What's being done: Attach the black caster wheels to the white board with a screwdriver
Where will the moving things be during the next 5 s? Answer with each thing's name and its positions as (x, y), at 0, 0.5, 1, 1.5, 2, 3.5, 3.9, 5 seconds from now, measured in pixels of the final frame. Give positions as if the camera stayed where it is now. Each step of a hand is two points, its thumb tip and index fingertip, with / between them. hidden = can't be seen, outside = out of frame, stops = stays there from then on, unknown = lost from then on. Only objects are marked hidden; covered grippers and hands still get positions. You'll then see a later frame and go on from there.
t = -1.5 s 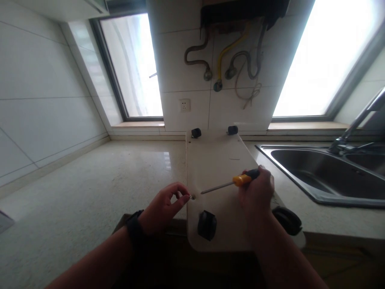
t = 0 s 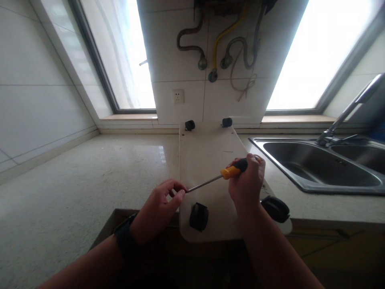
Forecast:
yellow and black screwdriver: (227, 173) (235, 171) (259, 178) (236, 184) (223, 186) (202, 191) (199, 181) (167, 181)
black caster wheel: (199, 217) (198, 216) (194, 211) (188, 210) (188, 209) (194, 224) (194, 224) (167, 201)
small dark screw: (186, 191) (190, 190) (207, 190) (221, 188) (217, 190) hidden hidden hidden
left hand: (183, 190)/(186, 194) (201, 231)/(194, 209) (187, 223)/(199, 203) (178, 220)/(194, 201) (179, 219)/(193, 201) (205, 207)/(203, 192) (203, 195)/(199, 190) (170, 212)/(179, 196)
right hand: (250, 154)/(252, 157) (259, 155)/(256, 159) (283, 148)/(275, 148) (251, 167)/(267, 155) (221, 177)/(236, 161) (202, 198)/(185, 176) (190, 195)/(186, 179) (166, 181)/(133, 159)

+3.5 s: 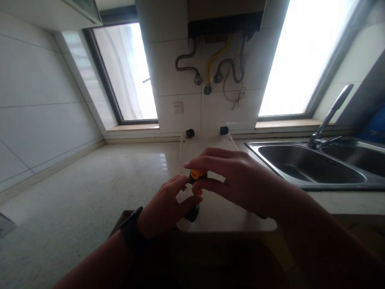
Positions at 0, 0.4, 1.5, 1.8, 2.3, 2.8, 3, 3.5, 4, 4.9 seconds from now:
yellow and black screwdriver: (197, 183) (195, 176) (172, 175) (168, 175) (169, 174) (169, 168) (170, 173) (169, 169) (175, 175) (173, 176)
black caster wheel: (192, 214) (192, 214) (171, 198) stops
left hand: (201, 197)/(200, 187) (200, 189)/(197, 186) (173, 207)/(181, 193) (173, 193)/(173, 179) (172, 182)/(176, 179) (178, 181)/(175, 176) (174, 180)/(175, 178) (180, 183)/(176, 177) (177, 180)/(181, 176) (177, 183)/(181, 178)
right hand: (195, 183)/(184, 170) (187, 182)/(185, 173) (171, 175)/(148, 161) (158, 181)/(159, 171) (166, 169)/(146, 159) (158, 172)/(161, 162) (170, 168)/(151, 164) (159, 172)/(165, 162) (175, 165)/(159, 159) (175, 165)/(154, 157)

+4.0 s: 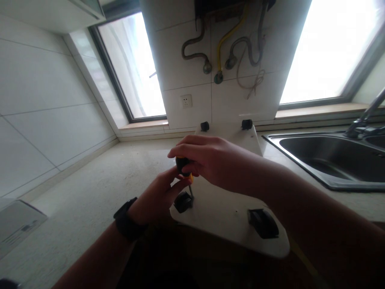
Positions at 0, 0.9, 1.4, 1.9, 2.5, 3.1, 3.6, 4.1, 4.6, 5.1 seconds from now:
yellow and black screwdriver: (187, 176) (185, 177) (186, 165) (190, 176) (191, 180) (183, 170) (177, 176) (178, 168) (177, 171) (177, 167)
left hand: (190, 181)/(194, 176) (190, 184)/(194, 178) (195, 183)/(188, 176) (192, 184)/(197, 176) (194, 188)/(199, 183) (195, 182)/(189, 177) (186, 190)/(186, 189) (190, 182)/(186, 176) (185, 187)/(188, 185) (188, 182)/(186, 178)
right hand: (187, 165)/(169, 158) (187, 165)/(163, 157) (174, 176)/(182, 158) (187, 169)/(174, 163) (193, 174)/(168, 165) (172, 170)/(176, 157) (172, 179)/(160, 172) (164, 177)/(175, 162) (168, 181)/(174, 168) (172, 172)/(165, 155)

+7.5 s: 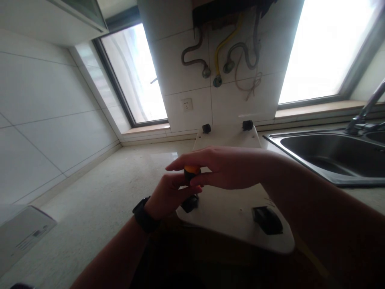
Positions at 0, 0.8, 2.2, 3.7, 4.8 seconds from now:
yellow and black screwdriver: (192, 178) (179, 164) (176, 162) (175, 165) (181, 170)
left hand: (202, 189)/(200, 187) (194, 177)/(188, 178) (187, 178)/(192, 176) (187, 174)/(182, 164) (184, 164)/(172, 158)
right hand: (192, 181)/(166, 172) (168, 171)/(174, 163) (166, 166)/(169, 156) (171, 171)/(166, 152) (184, 184)/(182, 181)

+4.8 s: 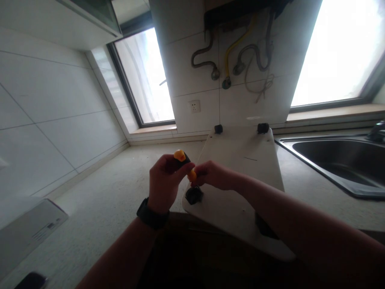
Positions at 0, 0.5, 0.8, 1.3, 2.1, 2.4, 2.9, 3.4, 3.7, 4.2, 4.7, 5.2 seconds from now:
yellow and black screwdriver: (190, 172) (190, 173) (191, 174) (195, 166) (197, 153) (220, 153) (225, 153) (216, 159) (214, 160) (210, 160) stops
black caster wheel: (193, 195) (193, 195) (193, 195) (194, 195) (192, 191) (195, 186) (200, 189) (200, 190) (200, 190) (201, 195) stops
left hand: (194, 166)/(182, 159) (189, 170)/(188, 156) (186, 171)/(188, 154) (193, 201)/(195, 167) (192, 204)/(200, 186) (196, 196)/(203, 182) (200, 200)/(204, 190) (199, 200)/(204, 189) (199, 202)/(204, 189) (202, 187)/(204, 168) (216, 139)/(215, 144) (198, 127)/(220, 142)
right hand: (193, 187)/(191, 183) (193, 188)/(194, 182) (192, 189)/(194, 182) (193, 180)/(192, 175) (194, 170)/(195, 167) (211, 169)/(212, 164) (214, 168)/(216, 149) (208, 172)/(209, 154) (206, 173)/(208, 153) (201, 174)/(202, 154) (212, 172)/(214, 157) (210, 139)/(198, 138)

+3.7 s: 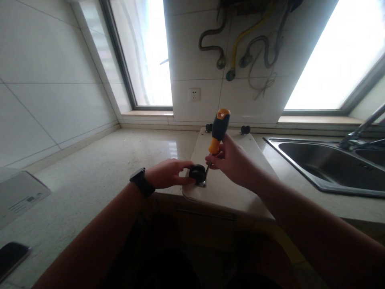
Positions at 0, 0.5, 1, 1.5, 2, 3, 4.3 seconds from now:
yellow and black screwdriver: (214, 146) (210, 146) (211, 146) (213, 145) (215, 147) hidden (228, 143)
left hand: (195, 183)/(200, 173) (201, 170)/(204, 153) (222, 124)/(220, 129) (207, 109)/(225, 128) (180, 174)/(183, 194) (187, 180)/(186, 203) (192, 182)/(186, 203)
right hand: (205, 158)/(209, 139) (200, 159)/(203, 139) (213, 157)/(214, 144) (217, 123)/(204, 121) (221, 131)/(205, 125) unknown

